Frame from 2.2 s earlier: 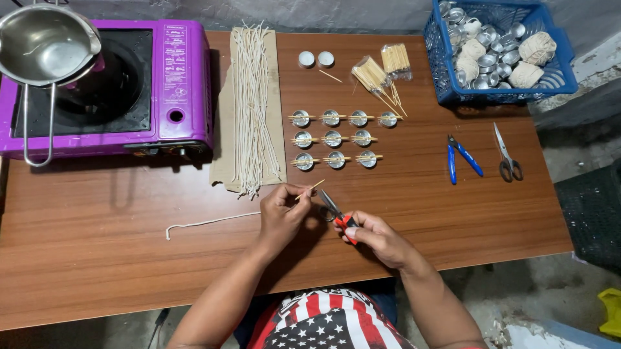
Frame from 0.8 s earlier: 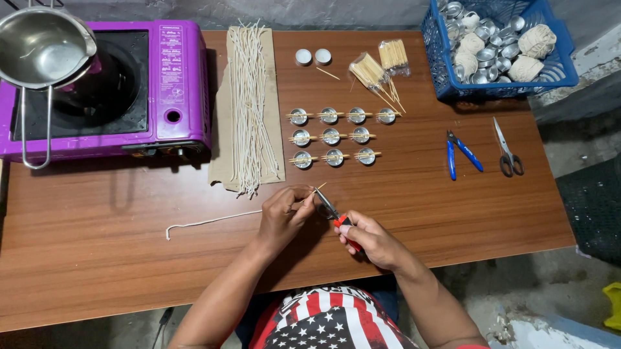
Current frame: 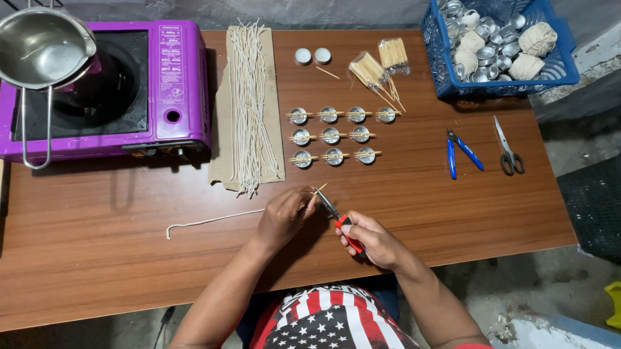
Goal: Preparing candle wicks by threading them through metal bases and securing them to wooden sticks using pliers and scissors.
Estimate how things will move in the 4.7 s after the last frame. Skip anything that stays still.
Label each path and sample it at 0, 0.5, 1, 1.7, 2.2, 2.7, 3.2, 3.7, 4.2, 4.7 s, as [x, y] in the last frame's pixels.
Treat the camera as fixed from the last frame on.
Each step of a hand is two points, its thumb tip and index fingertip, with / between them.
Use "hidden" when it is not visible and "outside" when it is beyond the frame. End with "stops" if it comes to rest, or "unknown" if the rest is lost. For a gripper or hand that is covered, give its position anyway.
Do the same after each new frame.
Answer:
right hand: [345, 228]/[345, 233] [344, 231]/[343, 236] [343, 233]/[348, 236] [343, 232]/[351, 233] [339, 235]/[334, 235] stops

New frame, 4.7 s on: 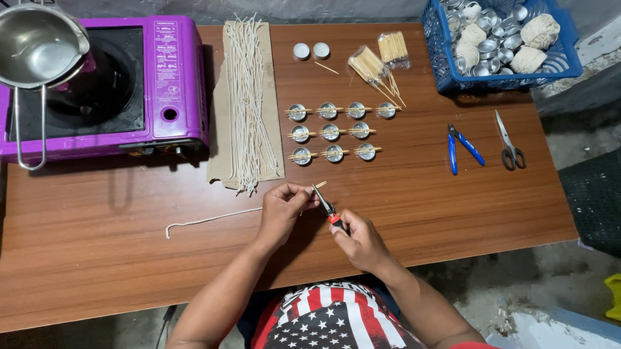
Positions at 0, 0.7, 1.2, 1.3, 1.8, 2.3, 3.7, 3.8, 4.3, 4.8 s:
right hand: [335, 231]/[344, 235] [334, 232]/[346, 233] [332, 233]/[343, 231] [336, 233]/[347, 234] [331, 233]/[342, 229] [334, 231]/[344, 229] [340, 232]/[337, 230] [342, 233]/[340, 233] [340, 232]/[334, 226] [340, 232]/[334, 226]

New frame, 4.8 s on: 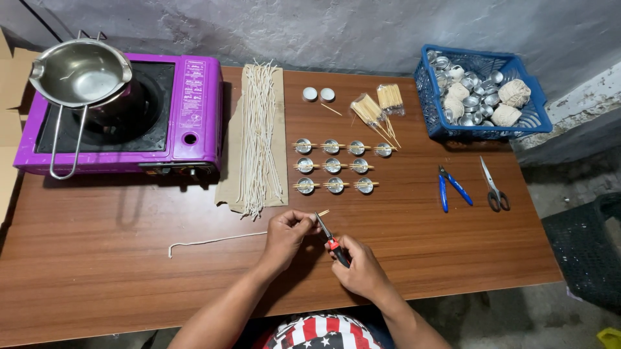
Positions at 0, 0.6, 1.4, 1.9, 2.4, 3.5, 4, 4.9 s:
red and black needle-nose pliers: [334, 245] [333, 245] [406, 201] [427, 187] stops
right hand: [339, 262]/[333, 256] [341, 262]/[334, 254] [398, 216]/[409, 216] [416, 194]/[431, 194] [401, 195]/[407, 193] [322, 222]/[320, 220] stops

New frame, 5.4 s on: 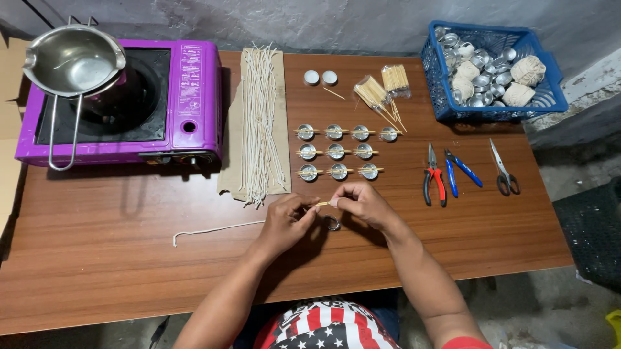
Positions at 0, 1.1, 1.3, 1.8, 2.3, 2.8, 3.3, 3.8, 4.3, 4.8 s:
thin wooden stick: [325, 204] [343, 190] [342, 192] [337, 190] [337, 192] [336, 190] [332, 195] [332, 198] stops
short white wick piece: [309, 225] [309, 225] [309, 225] [310, 226] [312, 184] [320, 194] [321, 196] [322, 197] [323, 199] [324, 202]
left hand: [318, 208]/[318, 201] [275, 200]/[275, 198] [306, 230]/[299, 227] [307, 226]/[301, 225] [309, 188]/[307, 181] [318, 197]/[318, 190] [320, 198]/[317, 192] [320, 197]/[312, 192] [323, 199]/[312, 194] [323, 203]/[309, 199]
right hand: [333, 208]/[331, 207] [350, 190]/[350, 190] [348, 192]/[350, 189] [344, 193]/[342, 186] [344, 194]/[340, 186] [342, 191]/[342, 190] [338, 195]/[337, 197] [338, 198]/[337, 200] stops

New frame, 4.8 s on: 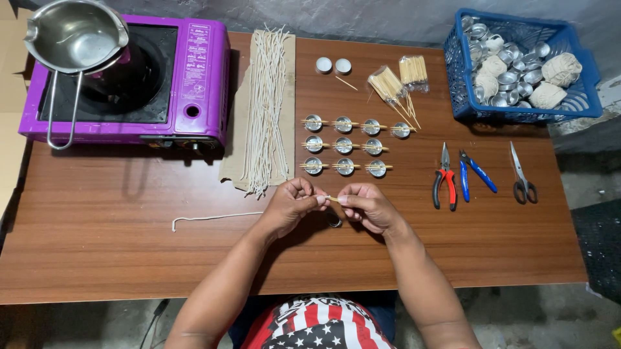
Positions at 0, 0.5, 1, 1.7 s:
left hand: [325, 199]/[311, 194] [325, 206]/[308, 197] [324, 211]/[306, 200] [317, 212]/[301, 201]

